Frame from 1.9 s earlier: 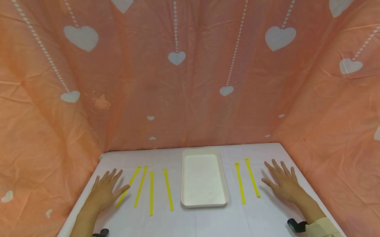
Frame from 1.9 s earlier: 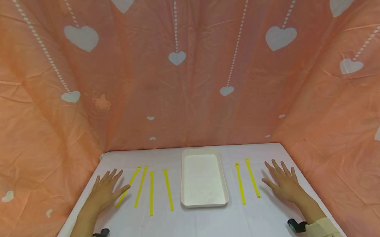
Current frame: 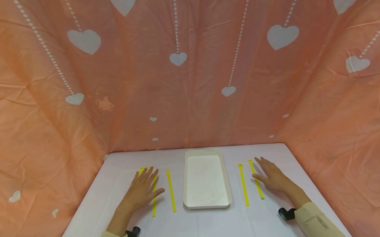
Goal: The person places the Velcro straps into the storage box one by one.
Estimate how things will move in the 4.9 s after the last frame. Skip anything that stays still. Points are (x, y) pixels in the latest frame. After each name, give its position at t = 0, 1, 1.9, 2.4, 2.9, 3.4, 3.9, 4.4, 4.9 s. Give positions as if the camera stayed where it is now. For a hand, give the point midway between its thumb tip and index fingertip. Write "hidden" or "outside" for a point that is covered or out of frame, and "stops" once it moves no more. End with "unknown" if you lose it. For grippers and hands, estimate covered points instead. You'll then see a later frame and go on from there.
yellow Velcro strap: (256, 180) (256, 180) (256, 180) (256, 180) (257, 179) (257, 179) (257, 177) (256, 177) (252, 173)
left hand: (158, 180) (182, 185) (190, 191) stops
right hand: (251, 168) (249, 164) (249, 164) (250, 167) (251, 168) (251, 167) (251, 165) (250, 164) (246, 157)

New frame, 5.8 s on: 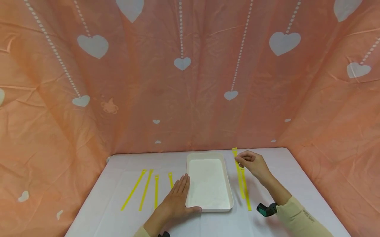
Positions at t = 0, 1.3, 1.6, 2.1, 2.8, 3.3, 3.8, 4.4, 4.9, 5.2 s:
yellow Velcro strap: (239, 174) (208, 180) (203, 179) (199, 180) (194, 181) (192, 181) (191, 183) stops
right hand: (234, 158) (207, 166) (202, 166) (196, 168) (193, 170) (191, 171) (191, 173) (192, 172) stops

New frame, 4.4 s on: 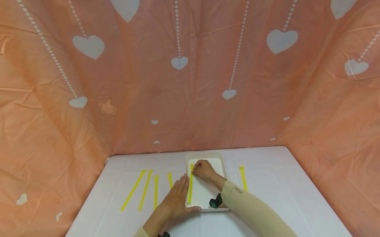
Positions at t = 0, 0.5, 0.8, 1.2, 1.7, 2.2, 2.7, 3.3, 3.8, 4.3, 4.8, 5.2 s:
right hand: (191, 172) (192, 173) (193, 173) (201, 168) (215, 165) (229, 166) (241, 170) (243, 173) (243, 174) stops

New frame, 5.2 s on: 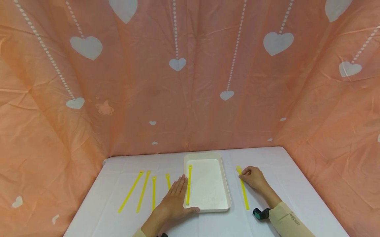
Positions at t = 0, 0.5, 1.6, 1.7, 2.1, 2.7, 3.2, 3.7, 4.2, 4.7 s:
yellow Velcro strap: (243, 188) (243, 188) (239, 184) (240, 182) (234, 176) (224, 175) (213, 179) (202, 180) (200, 182) (198, 183)
right hand: (240, 177) (239, 177) (235, 170) (234, 168) (231, 161) (221, 161) (210, 164) (200, 167) (196, 169) (195, 171)

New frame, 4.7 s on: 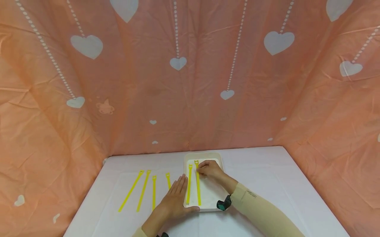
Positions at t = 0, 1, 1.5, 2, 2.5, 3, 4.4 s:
right hand: (195, 170) (193, 172) (194, 173) (194, 173) (195, 172) (196, 173) (213, 179)

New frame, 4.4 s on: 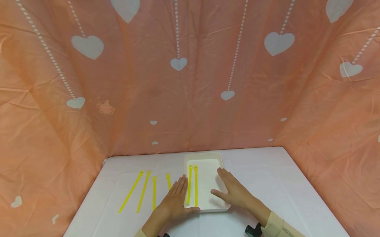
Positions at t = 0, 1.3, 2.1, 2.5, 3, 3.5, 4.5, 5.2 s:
left hand: (191, 194) (182, 183) (156, 180) (145, 179) (137, 180) (134, 182) stops
right hand: (213, 180) (215, 190) stops

